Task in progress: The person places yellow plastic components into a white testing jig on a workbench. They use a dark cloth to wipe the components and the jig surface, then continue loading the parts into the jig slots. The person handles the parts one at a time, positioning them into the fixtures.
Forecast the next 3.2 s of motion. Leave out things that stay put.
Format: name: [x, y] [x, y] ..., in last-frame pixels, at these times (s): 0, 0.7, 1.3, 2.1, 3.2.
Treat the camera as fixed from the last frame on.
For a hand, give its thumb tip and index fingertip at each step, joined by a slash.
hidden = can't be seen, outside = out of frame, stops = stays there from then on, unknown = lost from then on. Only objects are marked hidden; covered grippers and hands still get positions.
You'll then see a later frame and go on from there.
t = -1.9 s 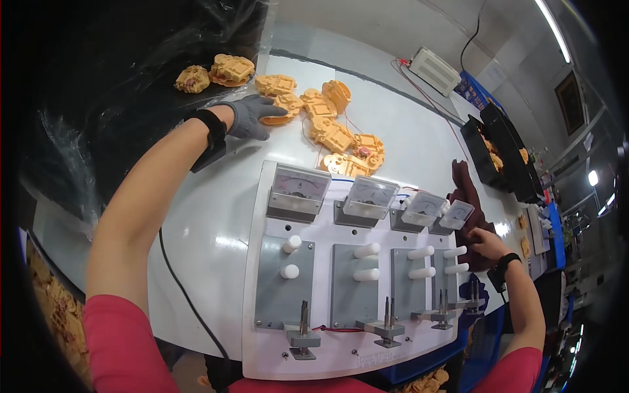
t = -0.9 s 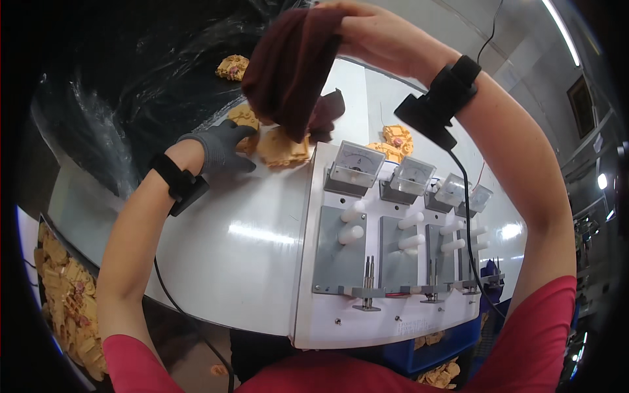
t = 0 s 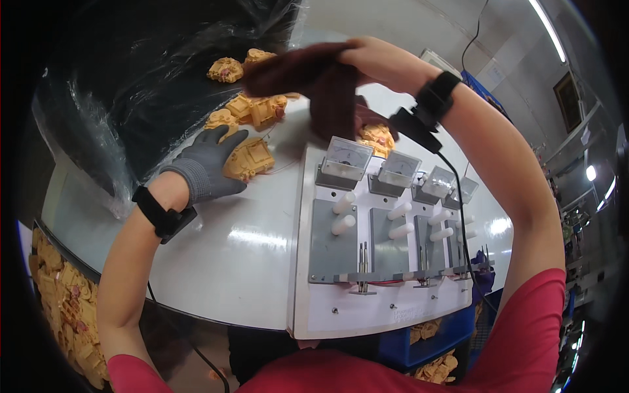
dark maroon cloth: [319, 84] [427, 19] [314, 75] [377, 128] [320, 88]
yellow plastic gearbox: [376, 138] [376, 138] [376, 138] [376, 138] [305, 133]
yellow plastic gearbox: [288, 84] [288, 84] [288, 84] [288, 84] [299, 113]
left hand: [239, 186]/[241, 134] [216, 164]/[206, 118] [196, 129]/[188, 103] [148, 129]/[159, 104] [159, 124]/[165, 104]
right hand: [340, 58]/[331, 59] outside [317, 20]/[309, 26] [414, 134]/[415, 136] [264, 71]/[257, 53]

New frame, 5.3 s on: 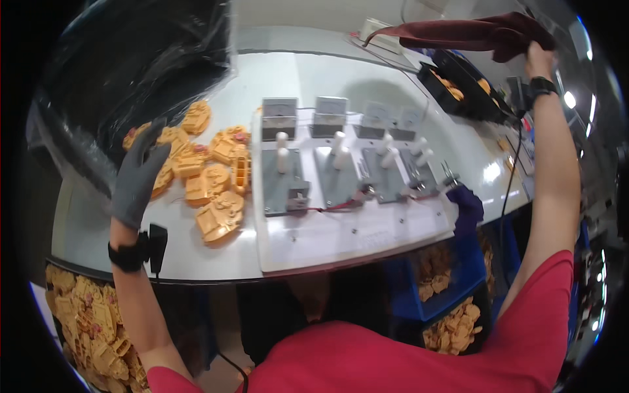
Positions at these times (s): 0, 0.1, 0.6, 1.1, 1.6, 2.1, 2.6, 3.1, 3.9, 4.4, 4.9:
dark maroon cloth: [477, 35] [462, 66] [430, 123] stops
yellow plastic gearbox: [219, 216] [219, 216] [224, 216] [207, 236] [284, 309] [267, 311] [206, 298] [217, 226] [218, 194] [278, 143] [286, 158]
left hand: [167, 142]/[163, 120] [186, 201]/[178, 170] [223, 233]/[201, 198] [214, 244]/[194, 228] [290, 338]/[251, 282] [261, 311]/[241, 272] [186, 305]/[207, 280] [178, 212]/[210, 216] [185, 186]/[216, 192] [287, 132]/[267, 96] [240, 143]/[231, 121]
right hand: [529, 38]/[534, 34] [502, 71]/[509, 60] [471, 224]/[466, 216] [354, 296]/[346, 290] [305, 310]/[294, 288] [289, 314]/[280, 288] [317, 265]/[314, 245] [303, 228]/[310, 193] [295, 238]/[295, 206] [293, 245]/[295, 212] [302, 236]/[305, 213]

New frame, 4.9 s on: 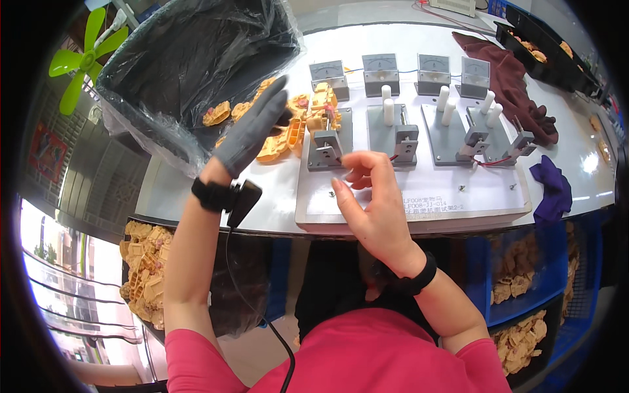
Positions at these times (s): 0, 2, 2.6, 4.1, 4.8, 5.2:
yellow plastic gearbox: [273, 146] [324, 238] [305, 81] [391, 106] stops
yellow plastic gearbox: [250, 136] [250, 136] hidden hidden [268, 146] [264, 160]
left hand: [281, 102]/[284, 87] [321, 254]/[313, 191] [266, 71]/[320, 81] [348, 107]/[352, 63] [279, 166]/[268, 141] [270, 176]/[264, 144]
right hand: [337, 187]/[340, 163] [389, 206]/[364, 182] [407, 172]/[416, 135] [423, 166]/[439, 138] [398, 190]/[397, 184] [399, 189]/[398, 182]

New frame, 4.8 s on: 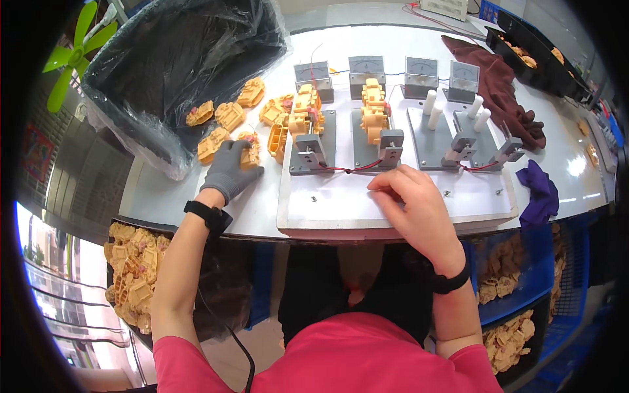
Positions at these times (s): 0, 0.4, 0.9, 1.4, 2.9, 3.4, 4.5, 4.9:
yellow plastic gearbox: [248, 149] [243, 164] [233, 190] [237, 194] [243, 188] [243, 187] [222, 201] [205, 201]
left hand: [258, 170]/[248, 144] [250, 181]/[243, 147] [235, 209]/[235, 179] [244, 215]/[237, 187] [247, 200]/[237, 179] [247, 200]/[233, 180] [175, 203]/[228, 169] [170, 199]/[220, 170]
right hand: [379, 195]/[378, 189] [380, 194]/[379, 187] [378, 191]/[380, 181] [419, 97]/[418, 81] [382, 129]/[376, 114] [390, 98]/[385, 75] [478, 158]/[482, 139] [468, 162]/[474, 135]

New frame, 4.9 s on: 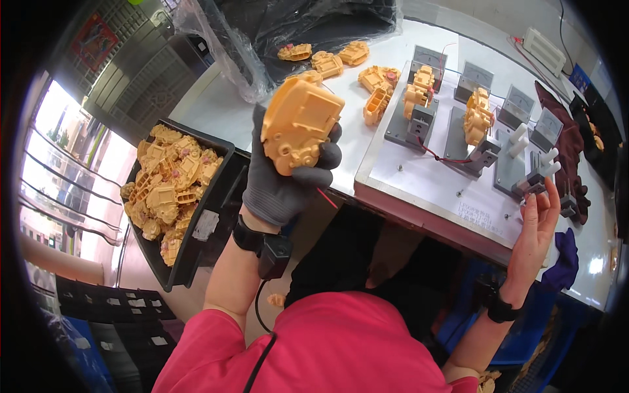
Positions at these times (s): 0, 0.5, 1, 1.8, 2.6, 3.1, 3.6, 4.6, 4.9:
yellow plastic gearbox: [300, 124] [330, 101] [397, 84] [522, 96] [525, 145] stops
left hand: [261, 107]/[327, 102] [300, 98]/[324, 90] [362, 64]/[378, 56] [521, 112]/[526, 83] [505, 159]/[542, 117] [337, 144]/[334, 116] [354, 155]/[358, 140] [362, 153]/[364, 141] [363, 153]/[364, 141]
right hand: [532, 199]/[544, 180] [529, 199]/[539, 178] [522, 202]/[535, 181] [518, 204]/[527, 193] [531, 204]/[538, 197] [518, 206]/[519, 202] [513, 225]/[511, 220] [470, 206]/[471, 195] [467, 206]/[470, 197]

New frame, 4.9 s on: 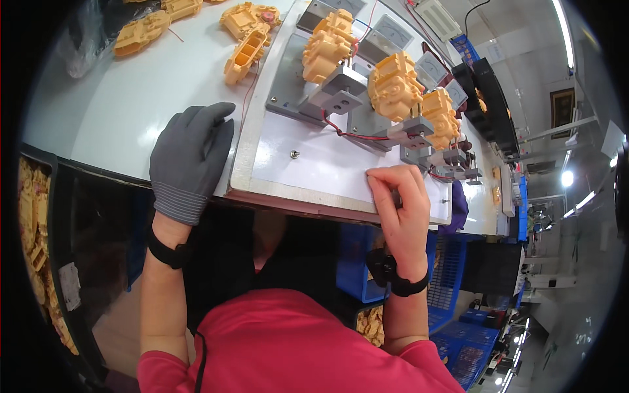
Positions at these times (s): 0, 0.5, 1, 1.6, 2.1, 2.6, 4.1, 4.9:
left hand: [225, 127]/[225, 108] [222, 124]/[225, 110] [301, 164]/[297, 145] [301, 147]/[298, 139] [296, 151]/[293, 143] [298, 152]/[294, 146] [290, 153]/[285, 145] [289, 154]/[284, 143]

